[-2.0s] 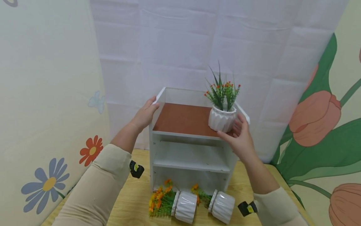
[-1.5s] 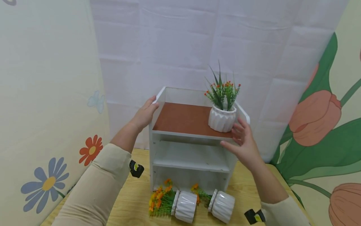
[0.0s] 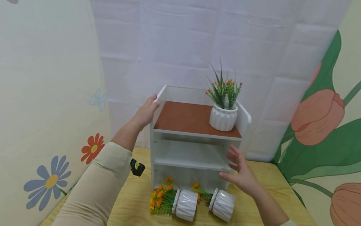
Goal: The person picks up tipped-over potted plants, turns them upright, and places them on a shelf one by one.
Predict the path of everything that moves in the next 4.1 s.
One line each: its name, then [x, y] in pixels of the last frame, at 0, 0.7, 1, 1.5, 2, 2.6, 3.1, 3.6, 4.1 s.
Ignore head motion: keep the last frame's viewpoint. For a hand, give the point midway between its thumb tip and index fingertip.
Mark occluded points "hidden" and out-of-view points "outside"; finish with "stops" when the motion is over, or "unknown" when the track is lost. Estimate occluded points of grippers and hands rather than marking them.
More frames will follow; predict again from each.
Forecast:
right hand: [219, 158] [215, 173] [214, 178] [212, 185] [211, 191] [208, 197] stops

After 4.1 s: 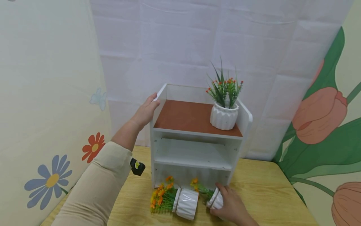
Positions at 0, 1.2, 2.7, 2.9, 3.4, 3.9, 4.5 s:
white ribbed pot with a few yellow-orange flowers: [218, 201] [220, 200] [227, 204] [228, 205] [229, 207] stops
right hand: [208, 198] [213, 195] [222, 200] [222, 202] [224, 205] stops

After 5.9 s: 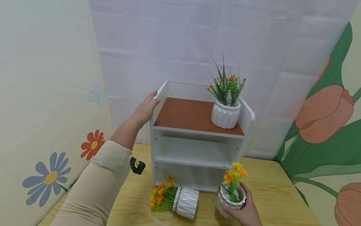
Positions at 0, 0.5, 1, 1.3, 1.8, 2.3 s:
white ribbed pot with a few yellow-orange flowers: [232, 198] [229, 192] [226, 183] [225, 176] [222, 162] [216, 143]
right hand: [226, 194] [223, 187] [220, 178] [218, 171] [216, 156] [211, 139]

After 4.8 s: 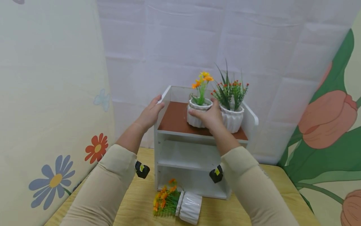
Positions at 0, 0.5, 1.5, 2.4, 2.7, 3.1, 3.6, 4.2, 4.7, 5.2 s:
right hand: [194, 103] [194, 104] [195, 103] [198, 104] [198, 107] [199, 113] [199, 119] [195, 130] [190, 141] [186, 151]

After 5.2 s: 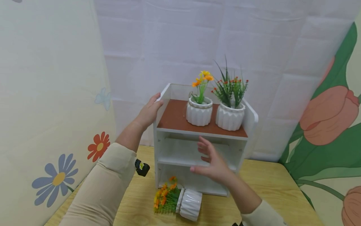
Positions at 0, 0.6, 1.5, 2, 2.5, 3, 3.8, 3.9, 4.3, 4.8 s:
white ribbed pot with bushy yellow-orange flowers: [182, 202] [182, 202] [182, 202] [182, 202] [182, 202] [181, 202] [182, 201] [182, 201] [186, 200] [189, 199]
right hand: [188, 152] [185, 166] [180, 184] [178, 192] [176, 197] [174, 200] [174, 201] [175, 201] [179, 200] [184, 199]

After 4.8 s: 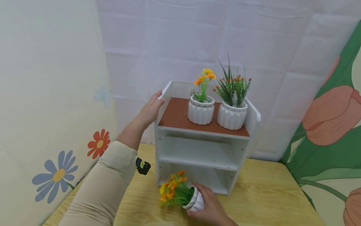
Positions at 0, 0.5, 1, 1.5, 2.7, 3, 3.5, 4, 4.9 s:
white ribbed pot with bushy yellow-orange flowers: [190, 198] [195, 197] [198, 196] [201, 195] [208, 202] [208, 203] [208, 205] [206, 205] [204, 195]
right hand: [185, 198] [191, 196] [195, 195] [197, 195] [203, 201] [203, 202] [203, 203] [201, 204] [199, 193]

